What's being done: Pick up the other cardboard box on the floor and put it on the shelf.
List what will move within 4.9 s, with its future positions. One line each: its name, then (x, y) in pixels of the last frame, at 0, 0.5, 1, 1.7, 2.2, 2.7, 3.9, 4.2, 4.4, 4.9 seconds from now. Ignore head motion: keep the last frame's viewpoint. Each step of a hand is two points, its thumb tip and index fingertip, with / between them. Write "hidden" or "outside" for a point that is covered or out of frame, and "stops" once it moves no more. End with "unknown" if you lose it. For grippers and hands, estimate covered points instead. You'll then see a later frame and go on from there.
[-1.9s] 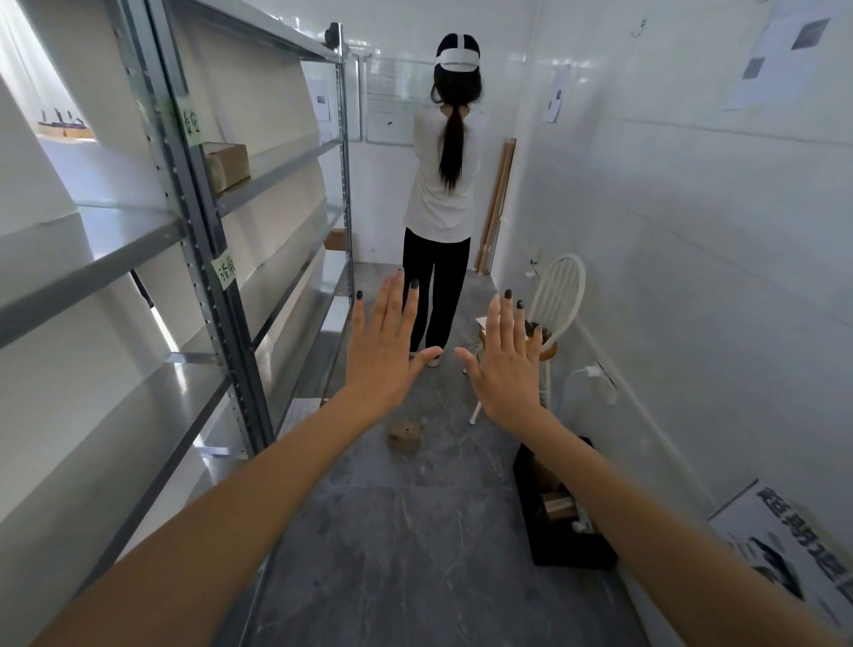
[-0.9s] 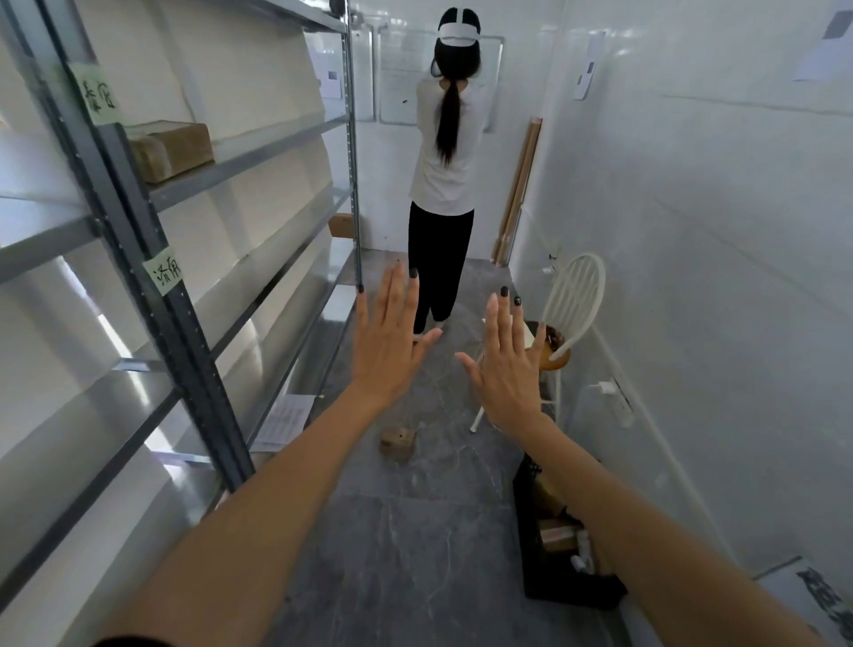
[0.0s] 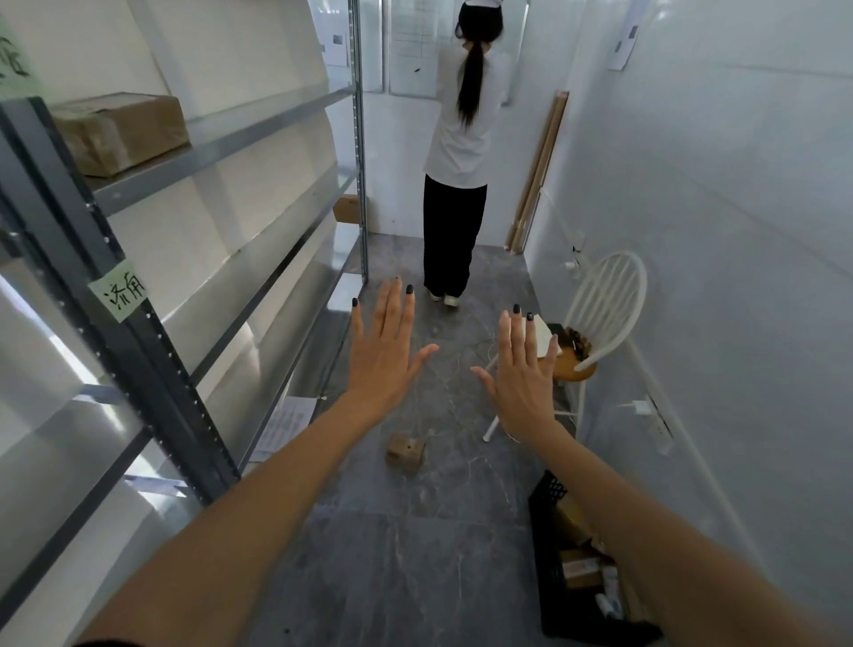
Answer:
small cardboard box with red print and a green note: (405, 454) (405, 454) (405, 454) (405, 454) (405, 454) (407, 451) (403, 302) (409, 252) (399, 228) (375, 202)
left hand: (435, 343)/(405, 289) (459, 296)/(422, 253) (450, 279)/(419, 242) (417, 296)/(400, 283) (396, 395)/(388, 391) (395, 438)/(385, 433) (387, 304)/(386, 296) (384, 252)/(387, 246) (367, 220)/(372, 225) (348, 197)/(356, 199)
right hand: (474, 364)/(509, 318) (480, 306)/(507, 266) (467, 287)/(487, 256) (452, 322)/(463, 325) (449, 415)/(445, 419) (422, 439)/(424, 446) (432, 287)/(428, 287) (439, 239)/(431, 237) (431, 216)/(426, 214) (407, 193)/(403, 189)

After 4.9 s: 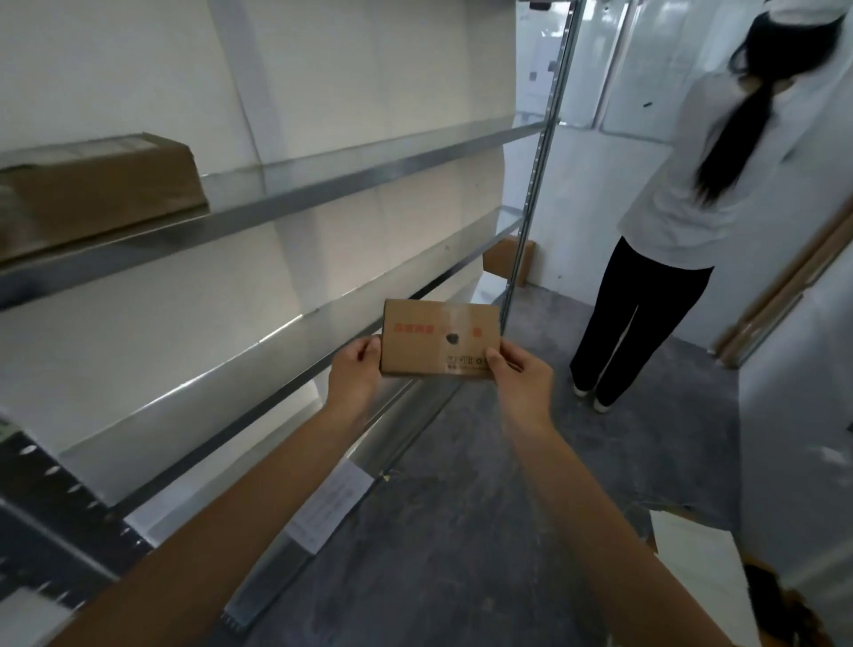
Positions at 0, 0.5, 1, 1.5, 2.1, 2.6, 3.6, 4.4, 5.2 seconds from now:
small cardboard box with red print and a green note: (440, 339) (297, 320) outside hidden hidden hidden hidden hidden hidden
left hand: (373, 338)/(389, 342) (202, 332)/(222, 327) outside unknown
right hand: (489, 351)/(490, 337) (360, 333)/(361, 310) (18, 417)/(29, 371) outside unknown

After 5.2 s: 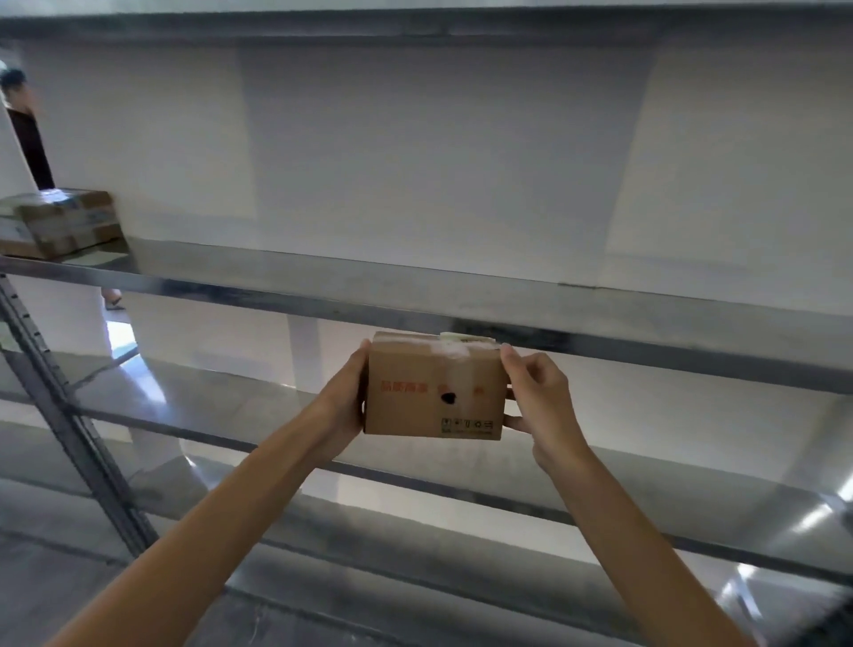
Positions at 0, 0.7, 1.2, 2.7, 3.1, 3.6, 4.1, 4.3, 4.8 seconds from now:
small cardboard box with red print and a green note: (436, 387) (467, 393) (472, 382) (505, 376) (500, 362) (495, 346) (505, 333) (509, 335) (500, 335)
left hand: (368, 338)/(408, 350) (410, 344)/(432, 367) (412, 338)/(428, 360) (456, 342)/(474, 340) (459, 339)/(483, 345) (492, 352)/(471, 327) (475, 332)/(483, 303) (466, 339)/(467, 310) (488, 355)/(439, 300)
right hand: (507, 345)/(505, 361) (535, 350)/(537, 355) (526, 361)/(534, 341) (552, 351)/(546, 325) (553, 347)/(547, 317) (527, 340)/(544, 304) (539, 334)/(537, 303) (543, 338)/(527, 311) (545, 325)/(519, 313)

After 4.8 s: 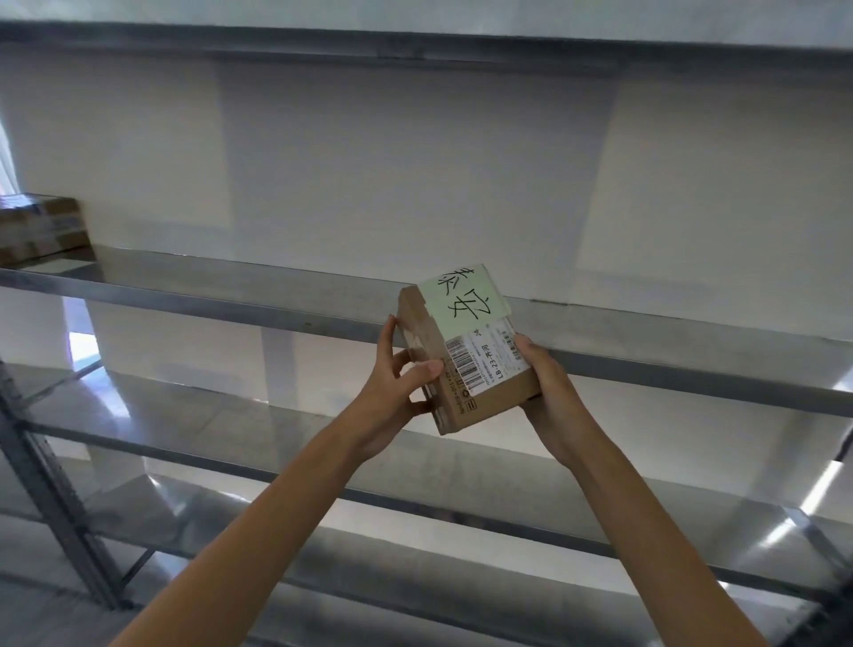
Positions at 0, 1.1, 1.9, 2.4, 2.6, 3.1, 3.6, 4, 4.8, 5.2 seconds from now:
small cardboard box with red print and a green note: (468, 348) (454, 329) (448, 330) (379, 335) (325, 355) (186, 390) (77, 388) (50, 402) (86, 382) (52, 374)
left hand: (453, 368)/(409, 313) (400, 330)/(401, 314) (370, 316)/(408, 315) (279, 319)/(336, 319) (217, 339)/(279, 340) (59, 383)/(135, 381) (15, 404)/(19, 391) outside outside/(41, 382) outside
right hand: (511, 339)/(487, 327) (502, 319)/(497, 307) (524, 295)/(474, 298) (451, 300)/(405, 311) (395, 314)/(347, 327) (257, 336)/(220, 353) (159, 335)/(122, 353) (132, 350)/(100, 365) (150, 343)/(121, 356) (118, 340)/(87, 351)

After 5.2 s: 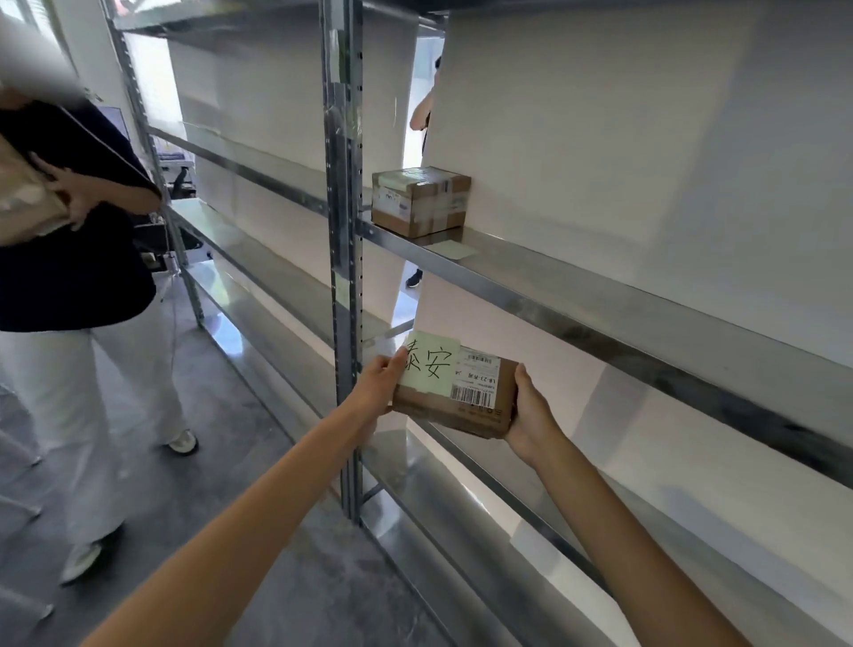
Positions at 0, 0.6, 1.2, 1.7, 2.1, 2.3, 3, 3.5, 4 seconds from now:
small cardboard box with red print and a green note: (456, 384) (416, 363) (421, 339) (416, 326) (405, 321) (405, 324) (408, 333) (405, 342) (405, 343)
left hand: (403, 347)/(413, 365) (372, 335)/(382, 345) (384, 312)/(394, 324) (385, 299)/(395, 312) (382, 292)/(390, 303) (384, 297)/(391, 306) (389, 317)/(394, 325) (387, 333)/(390, 333) (388, 325)/(388, 328)
right hand: (522, 367)/(484, 365) (476, 359)/(449, 357) (471, 335)/(447, 337) (462, 325)/(441, 327) (449, 326)/(430, 327) (448, 328)/(431, 331) (417, 340)/(427, 344) (419, 350)/(427, 354) (436, 341)/(447, 348)

